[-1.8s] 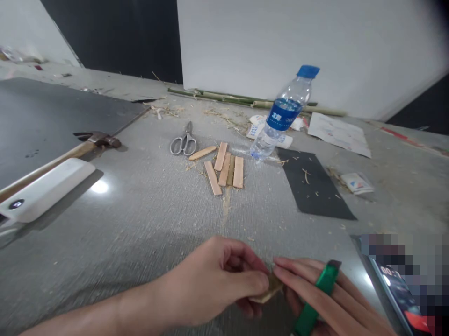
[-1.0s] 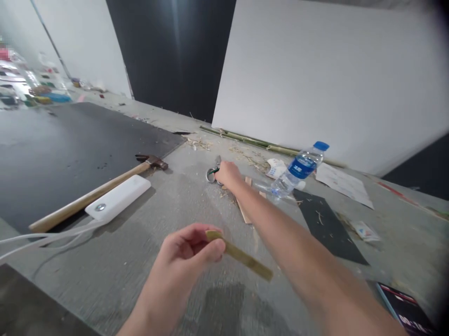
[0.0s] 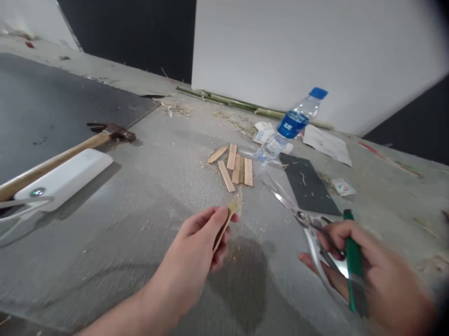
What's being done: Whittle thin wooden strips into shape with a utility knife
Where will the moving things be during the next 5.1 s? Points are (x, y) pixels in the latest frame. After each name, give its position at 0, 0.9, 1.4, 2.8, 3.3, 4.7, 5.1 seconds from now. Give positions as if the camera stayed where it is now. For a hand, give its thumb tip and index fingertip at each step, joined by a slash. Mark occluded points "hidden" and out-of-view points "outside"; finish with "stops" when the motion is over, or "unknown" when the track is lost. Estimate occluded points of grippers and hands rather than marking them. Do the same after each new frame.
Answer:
bamboo strip with one pointed end: (224, 226) (261, 216) (258, 222) (255, 211) (259, 212) (267, 221) (268, 222)
green utility knife: (354, 261) (328, 266) (328, 273) (337, 284) (331, 275) stops
silver scissors: (309, 227) (298, 245) (299, 249) (310, 252) (301, 249) (297, 259) (297, 260)
left hand: (231, 206)/(237, 221) (262, 209)/(258, 235) (267, 226)/(262, 238) (253, 216)/(255, 224) (261, 217)/(258, 245) (274, 216)/(277, 226) (278, 222)/(277, 229)
right hand: (303, 253)/(340, 255) (295, 265)/(318, 258) (300, 268)/(314, 260) (299, 263)/(330, 269) (297, 269)/(321, 268) (288, 265)/(306, 270) (295, 265)/(310, 273)

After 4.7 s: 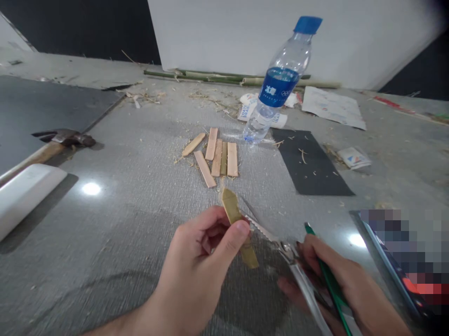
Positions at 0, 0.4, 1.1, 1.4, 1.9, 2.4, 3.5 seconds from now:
bamboo strip with one pointed end: (239, 227) (241, 228) (240, 228) (256, 242) (254, 243) (276, 284) (248, 250)
green utility knife: (331, 283) (332, 285) (334, 288) (309, 245) (272, 182) hidden (173, 121)
silver scissors: (293, 260) (292, 263) (294, 267) (272, 231) (238, 176) hidden (156, 123)
left hand: (247, 220)/(253, 232) (253, 228)/(254, 237) (256, 234)/(253, 244) (272, 255)/(269, 270) (256, 246)/(245, 278) (273, 313)/(253, 293) (252, 268)/(241, 279)
right hand: (280, 273)/(302, 278) (288, 273)/(308, 283) (285, 297)/(296, 292) unknown

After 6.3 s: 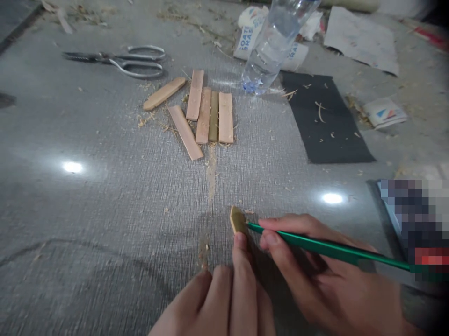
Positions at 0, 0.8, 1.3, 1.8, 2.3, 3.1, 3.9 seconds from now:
bamboo strip with one pointed end: (239, 227) (238, 228) (236, 212) (233, 219) (230, 220) (232, 222) (226, 220)
green utility knife: (333, 250) (385, 257) (369, 210) (291, 231) (271, 238) (263, 231) (256, 225)
left hand: (242, 280)/(249, 261) (251, 284)/(249, 267) (219, 245)/(245, 229) (218, 236)/(229, 235) (215, 236)/(224, 239) (217, 251)/(229, 249) (211, 231)/(219, 238)
right hand: (271, 239)/(260, 230) (303, 232)/(292, 220) (339, 208)/(326, 197) (288, 240)/(269, 216) (278, 251)/(257, 219) (296, 263)/(257, 222) (280, 249)/(251, 213)

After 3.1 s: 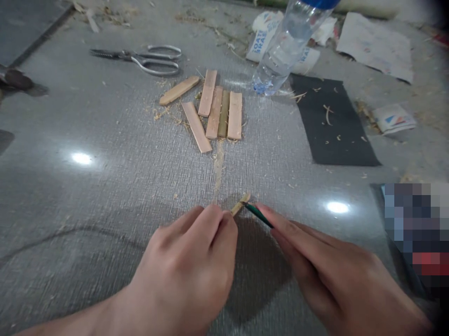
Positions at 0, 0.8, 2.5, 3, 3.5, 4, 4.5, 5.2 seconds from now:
bamboo strip with one pointed end: (236, 209) (231, 208) (278, 187) (279, 187) (271, 193) (278, 188) (289, 195) (265, 258)
green utility knife: (265, 220) (259, 215) (353, 233) (295, 243) (290, 240) (292, 238) (288, 244) (298, 288)
left hand: (222, 232)/(233, 234) (217, 217)/(224, 223) (231, 211)/(241, 224) (236, 214)/(241, 232) (231, 216)/(237, 238) (241, 221)/(245, 227) (272, 241)/(260, 230) (283, 238)/(276, 256)
right hand: (294, 252)/(261, 211) (280, 238)/(255, 203) (319, 234)/(313, 196) (281, 239)/(266, 218) (275, 238)/(254, 217) (272, 240)/(251, 219) (276, 245)/(264, 254) (267, 282)/(236, 284)

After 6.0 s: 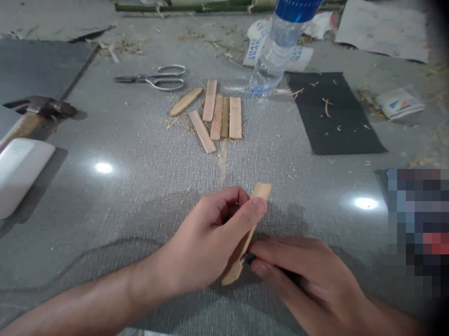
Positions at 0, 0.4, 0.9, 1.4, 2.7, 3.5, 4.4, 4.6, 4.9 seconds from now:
bamboo strip with one pointed end: (246, 237) (249, 241) (249, 243) (246, 239) (245, 228) (246, 204) (260, 193) (254, 193) (258, 194)
green utility knife: (274, 268) (270, 266) (272, 270) (255, 265) (288, 264) (273, 249) (330, 217) (328, 229) (327, 229)
left hand: (265, 196)/(246, 229) (270, 210)/(254, 231) (272, 213)/(255, 235) (269, 200)/(247, 229) (256, 195)/(244, 223) (249, 199)/(239, 221) (266, 226)/(271, 195) (266, 229)/(272, 206) (265, 230)/(273, 213)
right hand: (253, 264)/(240, 280) (252, 267)/(244, 297) (250, 273)/(252, 299) (253, 271)/(243, 280) (254, 260)/(250, 262) (252, 246)/(248, 259) (284, 220)/(278, 213) (280, 231)/(277, 231) (278, 233)/(278, 234)

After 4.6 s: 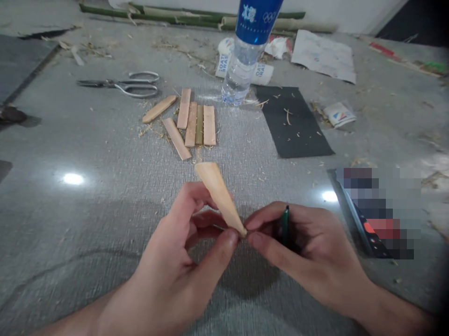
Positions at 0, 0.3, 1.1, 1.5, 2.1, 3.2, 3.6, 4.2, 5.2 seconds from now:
bamboo strip with one pointed end: (222, 198) (226, 198) (235, 198) (237, 194) (232, 179) (253, 200) (243, 187) (252, 199) (258, 198)
green utility knife: (285, 226) (284, 226) (283, 225) (283, 234) (265, 203) (282, 202) (254, 231) (252, 241) (287, 182)
left hand: (233, 232)/(235, 209) (233, 233)/(237, 216) (233, 231)/(242, 220) (239, 229)/(244, 219) (234, 214)/(240, 203) (229, 218)/(222, 246) (217, 204)/(215, 239) (219, 205)/(206, 248) (224, 206)/(215, 260)
right hand: (247, 232)/(244, 232) (245, 234)/(244, 235) (247, 231)/(244, 229) (249, 240)/(247, 239) (261, 208)/(241, 198) (267, 205)/(272, 236) (242, 240)/(234, 238) (239, 248)/(226, 249) (274, 190)/(276, 210)

